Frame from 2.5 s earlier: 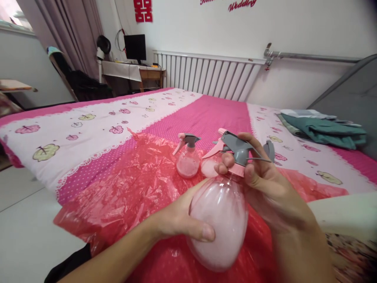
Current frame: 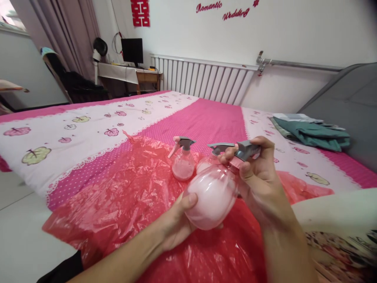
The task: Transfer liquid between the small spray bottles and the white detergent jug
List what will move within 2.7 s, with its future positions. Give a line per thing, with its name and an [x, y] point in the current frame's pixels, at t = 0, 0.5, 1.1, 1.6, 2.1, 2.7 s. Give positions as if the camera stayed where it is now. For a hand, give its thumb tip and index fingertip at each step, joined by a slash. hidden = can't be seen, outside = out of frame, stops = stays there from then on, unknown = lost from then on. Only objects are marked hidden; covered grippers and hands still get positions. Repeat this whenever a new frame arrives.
large pink spray bottle: [214, 189] [216, 189] [213, 198] [208, 180] [200, 175] [228, 202]
left hand: [201, 196]/[216, 185] [215, 214]/[201, 183] [221, 244]/[210, 173] [217, 215]/[198, 167] [213, 210]/[191, 166] [225, 230]/[213, 189]
right hand: [241, 159]/[255, 144] [245, 159]/[260, 144] [224, 165]/[241, 133] [258, 139]/[250, 120] [268, 185]/[265, 187] [218, 236]/[218, 187]

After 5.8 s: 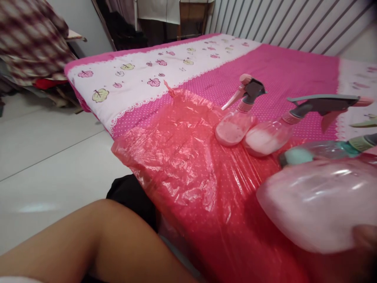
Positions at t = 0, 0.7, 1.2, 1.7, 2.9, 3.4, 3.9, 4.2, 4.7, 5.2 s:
large pink spray bottle: hidden outside hidden hidden outside outside outside outside hidden [293, 183]
red plastic sheet: [227, 189] [227, 189] [227, 189] [222, 193] [275, 218] [285, 240] hidden hidden hidden outside

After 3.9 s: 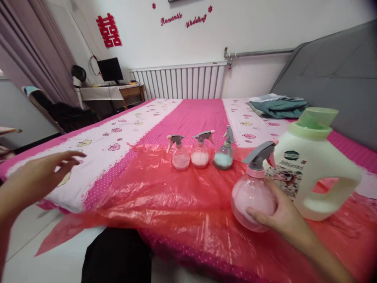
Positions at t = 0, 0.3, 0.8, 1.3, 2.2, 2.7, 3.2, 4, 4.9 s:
large pink spray bottle: [254, 195] [227, 179] [195, 180] [193, 178] [208, 174] [207, 175] [192, 165] [190, 175] [200, 169]
red plastic sheet: [200, 198] [200, 198] [200, 198] [218, 209] [226, 209] [232, 212] [227, 206] stops
left hand: [89, 164]/[94, 165] [228, 170]/[221, 155] [198, 147]/[206, 158] [196, 150]/[198, 158] [206, 146]/[208, 154] [205, 144]/[204, 151] [196, 144]/[195, 150] [196, 145]/[196, 152] [211, 160]/[200, 157]
right hand: [244, 204]/[252, 175] [215, 185]/[228, 159] [222, 195]/[228, 172] [239, 197]/[239, 211] [245, 210]/[236, 216] [240, 196]/[248, 206] [252, 199]/[235, 183] [265, 184]/[240, 178] [249, 207]/[237, 178]

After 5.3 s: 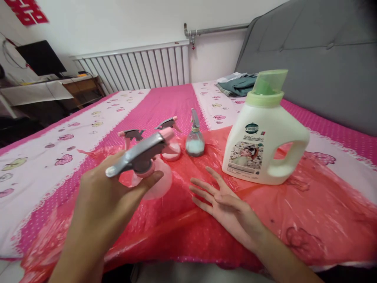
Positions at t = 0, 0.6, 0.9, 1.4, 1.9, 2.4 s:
large pink spray bottle: [151, 173] [185, 187] [194, 183] [185, 188] [177, 181] [186, 201]
left hand: [155, 168]/[145, 160] [185, 171]/[181, 165] [193, 172]/[181, 154] [189, 200]/[174, 167] [183, 195]/[170, 162] [194, 216]/[186, 173]
right hand: [215, 195]/[207, 168] [200, 215]/[194, 178] [212, 195]/[200, 176] [199, 217]/[200, 181] [210, 196]/[202, 186] [201, 216]/[198, 183]

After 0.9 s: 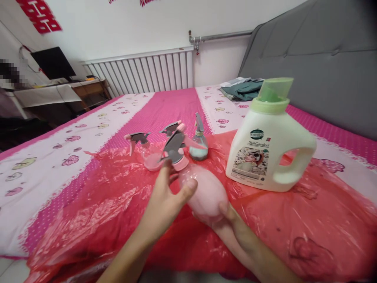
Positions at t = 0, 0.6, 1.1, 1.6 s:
large pink spray bottle: [200, 187] [190, 192] [182, 185] [191, 206]
left hand: [199, 177]/[187, 158] [196, 204]/[179, 170] [189, 199]/[176, 166] [200, 221]/[192, 177]
right hand: [218, 200]/[205, 181] [205, 222]/[205, 185] [216, 202]/[208, 190] [207, 222]/[203, 187]

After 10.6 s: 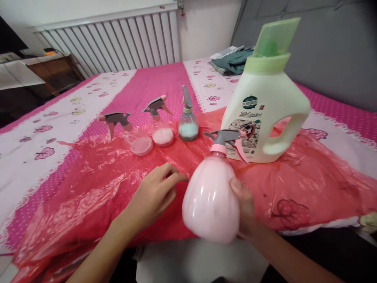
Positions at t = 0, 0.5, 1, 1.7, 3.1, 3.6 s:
large pink spray bottle: [211, 192] [203, 206] [196, 221] [157, 185] [176, 179] [178, 180]
left hand: [171, 185]/[185, 183] [170, 184]/[186, 183] [171, 181]/[185, 184] [130, 166]/[145, 157] [182, 203]/[171, 160] [183, 201]/[167, 157]
right hand: [229, 178]/[200, 168] [212, 201]/[206, 163] [193, 241]/[191, 178] [215, 186]/[204, 171] [214, 186]/[196, 170] [218, 182]/[195, 167]

